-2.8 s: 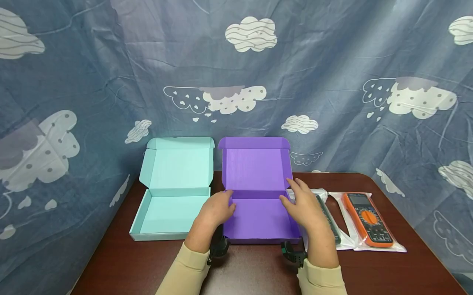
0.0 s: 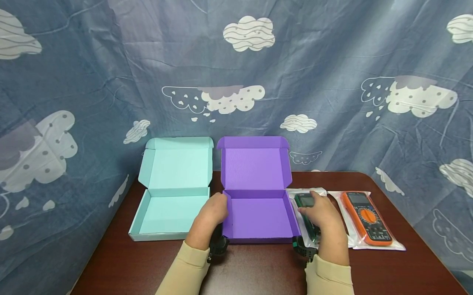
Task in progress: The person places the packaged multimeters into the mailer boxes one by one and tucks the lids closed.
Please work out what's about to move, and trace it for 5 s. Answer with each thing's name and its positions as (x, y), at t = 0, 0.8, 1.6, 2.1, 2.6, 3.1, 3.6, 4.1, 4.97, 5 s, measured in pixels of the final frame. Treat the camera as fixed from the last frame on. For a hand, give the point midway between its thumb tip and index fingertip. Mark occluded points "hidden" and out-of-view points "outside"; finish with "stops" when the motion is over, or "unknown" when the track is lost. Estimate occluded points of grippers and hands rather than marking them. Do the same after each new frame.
right hand: (317, 202) (321, 208) (324, 213) stops

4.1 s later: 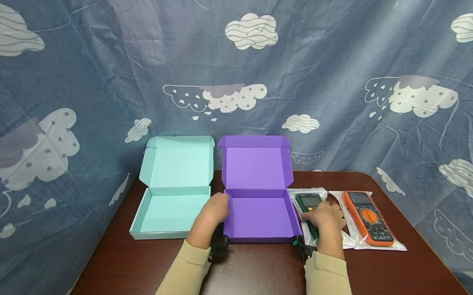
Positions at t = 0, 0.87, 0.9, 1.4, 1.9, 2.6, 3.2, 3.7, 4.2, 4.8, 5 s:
green multimeter in plastic pouch: (319, 218) (319, 219) (319, 219) (319, 218) (321, 215) (325, 214) (330, 213) (333, 211) (329, 210) (320, 207) (315, 206)
right hand: (326, 213) (324, 213) (324, 213) (325, 212) (327, 209) (331, 209) (336, 207) (339, 204) (332, 203) (321, 200) (317, 200)

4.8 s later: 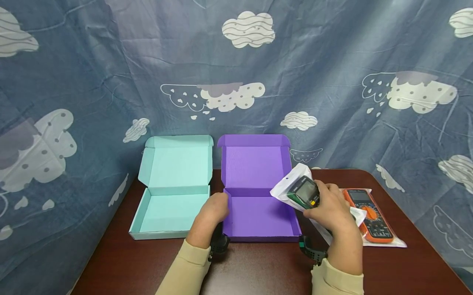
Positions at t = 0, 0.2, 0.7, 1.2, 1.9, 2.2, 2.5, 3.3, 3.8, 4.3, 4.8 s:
green multimeter in plastic pouch: (319, 206) (314, 205) (304, 204) (292, 204) (280, 207) (276, 208) (273, 210) (268, 210) (266, 211) (265, 214) (258, 216)
right hand: (321, 198) (316, 198) (305, 200) (294, 202) (284, 206) (279, 208) (276, 208) (269, 208) (267, 210) (263, 213) (259, 215)

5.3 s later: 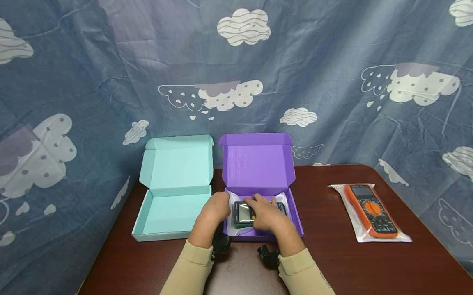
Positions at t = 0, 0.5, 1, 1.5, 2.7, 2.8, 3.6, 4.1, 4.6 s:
left hand: (236, 207) (237, 206) (240, 195) (237, 179) (233, 179) (233, 180) (239, 179) (238, 184) (217, 170)
right hand: (260, 213) (263, 212) (275, 188) (307, 179) (300, 181) (298, 183) (297, 185) (299, 188) (322, 185)

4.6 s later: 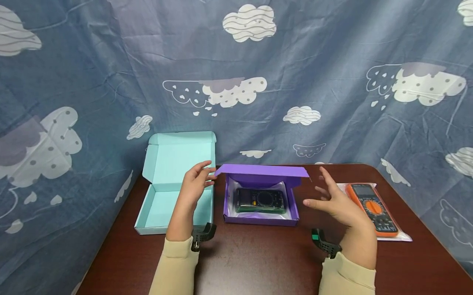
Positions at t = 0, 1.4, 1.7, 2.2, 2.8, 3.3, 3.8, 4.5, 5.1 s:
left hand: (219, 166) (236, 194) (236, 202) (239, 209) stops
right hand: (324, 184) (310, 204) (310, 213) (309, 220) (311, 224) (309, 224) (311, 223) (307, 219) (308, 218)

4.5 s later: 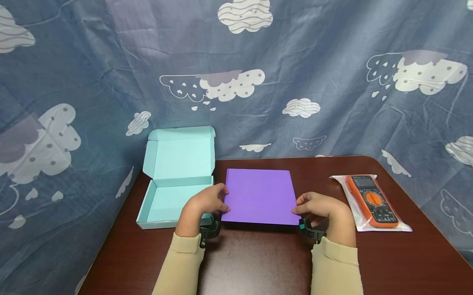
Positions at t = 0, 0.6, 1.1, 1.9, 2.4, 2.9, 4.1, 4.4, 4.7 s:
purple mailer box: (260, 197) (260, 197) (260, 198) (260, 197) (260, 195) (261, 192) (288, 178) (293, 175) (297, 174)
left hand: (238, 205) (238, 205) (240, 204) (241, 205) (240, 205) (242, 204) (270, 186) (276, 183) (283, 179)
right hand: (306, 212) (307, 211) (305, 206) (301, 205) (301, 200) (300, 198) (340, 191) (352, 187) (366, 187)

